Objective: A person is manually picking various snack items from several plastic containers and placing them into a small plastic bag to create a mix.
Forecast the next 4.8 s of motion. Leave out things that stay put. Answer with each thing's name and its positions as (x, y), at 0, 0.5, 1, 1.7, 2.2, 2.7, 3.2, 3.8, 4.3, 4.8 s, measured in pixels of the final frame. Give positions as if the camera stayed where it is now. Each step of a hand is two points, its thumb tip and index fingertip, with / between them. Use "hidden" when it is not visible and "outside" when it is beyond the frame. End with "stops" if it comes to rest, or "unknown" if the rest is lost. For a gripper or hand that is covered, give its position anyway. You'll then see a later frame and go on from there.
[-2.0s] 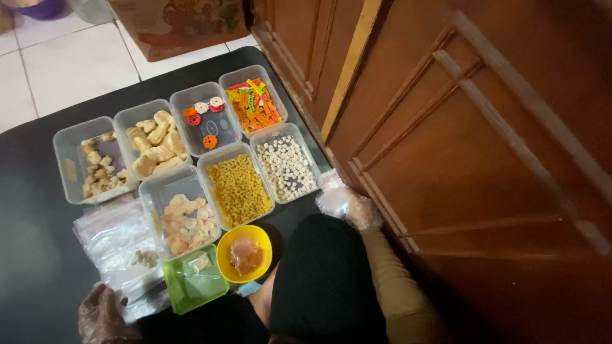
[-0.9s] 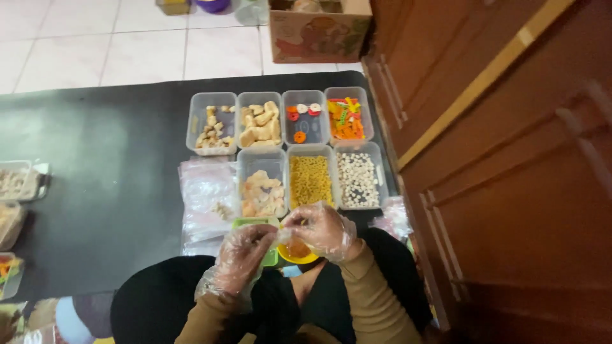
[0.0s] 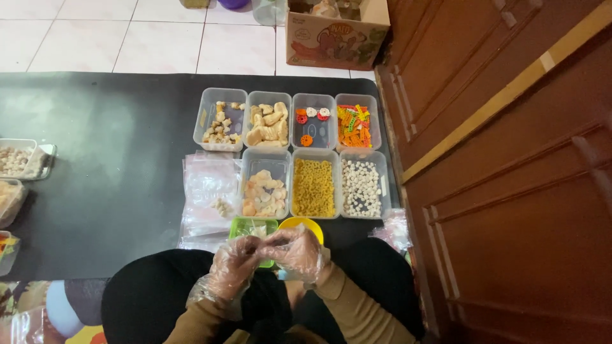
small clear plastic bag: (265, 250) (268, 251) (276, 250) (267, 250) (276, 262) (274, 254) (278, 262) (259, 250) (255, 244) (259, 249)
left hand: (266, 255)/(265, 258) (266, 255)/(264, 253) (280, 262)/(281, 236) (276, 255)/(264, 229) (272, 272)/(284, 256) (276, 253)/(292, 244) (282, 258)/(293, 247) (260, 258)/(266, 248) (268, 256)/(263, 237) (269, 256)/(263, 238)
right hand: (264, 253)/(264, 244) (275, 241)/(280, 245) (288, 246)/(285, 248) (274, 248)/(281, 234) (276, 262)/(271, 257) (281, 252)/(277, 242) (275, 262)/(265, 258) (275, 255)/(263, 242) (311, 217)/(313, 209) (311, 206)/(310, 205)

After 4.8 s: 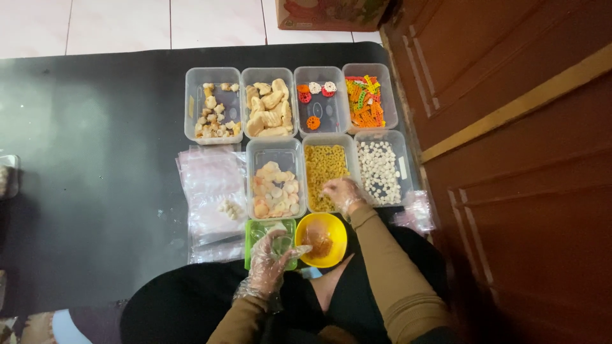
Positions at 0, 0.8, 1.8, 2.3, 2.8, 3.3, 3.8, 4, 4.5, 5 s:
right hand: (327, 191)/(325, 189) (304, 205)/(300, 203) (317, 200)/(315, 192) (305, 196)/(304, 189) (327, 196)/(324, 199) (303, 201)/(302, 198) (307, 198)/(302, 192) (326, 201)/(334, 194) (316, 207)/(323, 199) (319, 203)/(325, 197)

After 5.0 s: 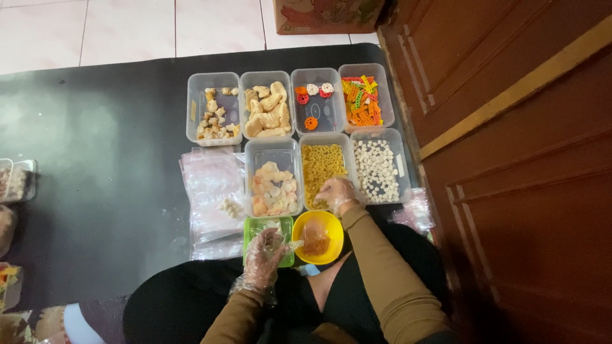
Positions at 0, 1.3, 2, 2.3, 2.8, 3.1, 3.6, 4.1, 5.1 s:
right hand: (318, 200)/(324, 195) (317, 188)/(321, 189) (310, 197)/(313, 188) (317, 203)/(317, 198) (291, 216)/(294, 212) (289, 216)/(286, 216) (314, 204)/(316, 198) (284, 230)/(281, 227) (317, 192)/(320, 194)

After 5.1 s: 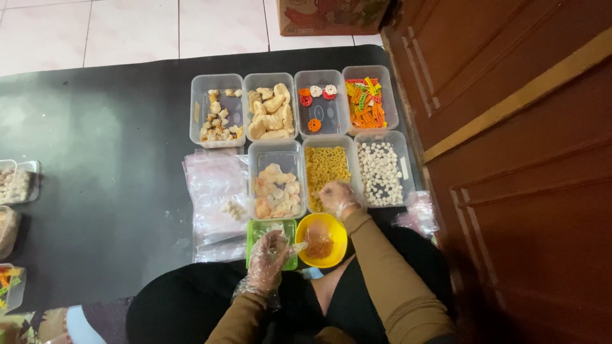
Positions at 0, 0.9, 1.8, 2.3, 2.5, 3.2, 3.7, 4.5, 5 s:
right hand: (321, 194)/(324, 197) (317, 208)/(319, 204) (316, 205)/(315, 206) (315, 199)/(320, 193) (298, 212)/(300, 206) (318, 209)/(320, 203) (305, 204)/(296, 211) (321, 211)/(326, 204) (300, 214)/(299, 212)

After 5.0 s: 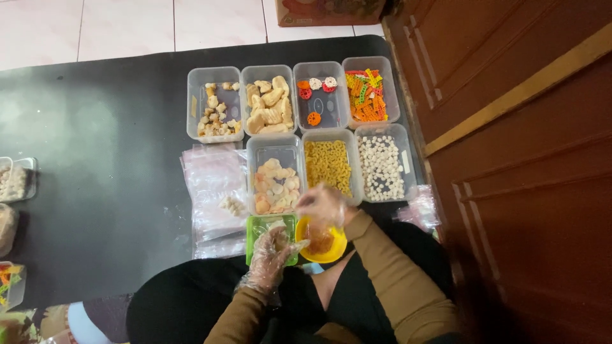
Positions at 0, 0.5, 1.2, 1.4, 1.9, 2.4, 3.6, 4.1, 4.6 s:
left hand: (292, 251)/(284, 231) (290, 250)/(288, 243) (290, 251)/(286, 234) stops
right hand: (299, 210)/(297, 208) (325, 197)/(334, 185) (316, 192)/(325, 193) (305, 206)/(308, 205) (300, 213)/(293, 212) (320, 204)/(325, 199) (306, 223)/(294, 209) (327, 200)/(338, 195) (321, 197)/(328, 197)

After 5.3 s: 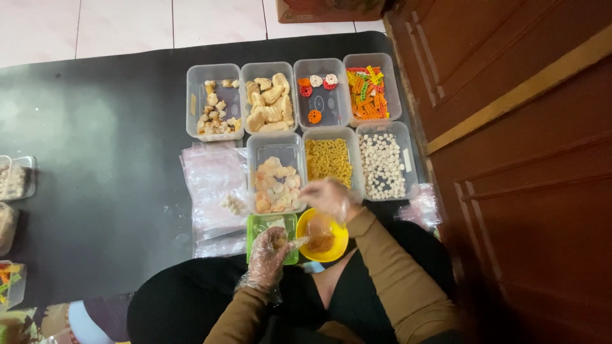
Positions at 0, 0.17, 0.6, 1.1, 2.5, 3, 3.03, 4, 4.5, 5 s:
right hand: (300, 202)/(301, 197) (326, 192)/(339, 190) (327, 195)/(328, 196) (286, 236)/(286, 233) (317, 197)/(320, 194) (306, 199)/(293, 203) (308, 194)/(291, 201) (297, 210)/(299, 204) (319, 192)/(326, 184) (321, 200)/(324, 193)

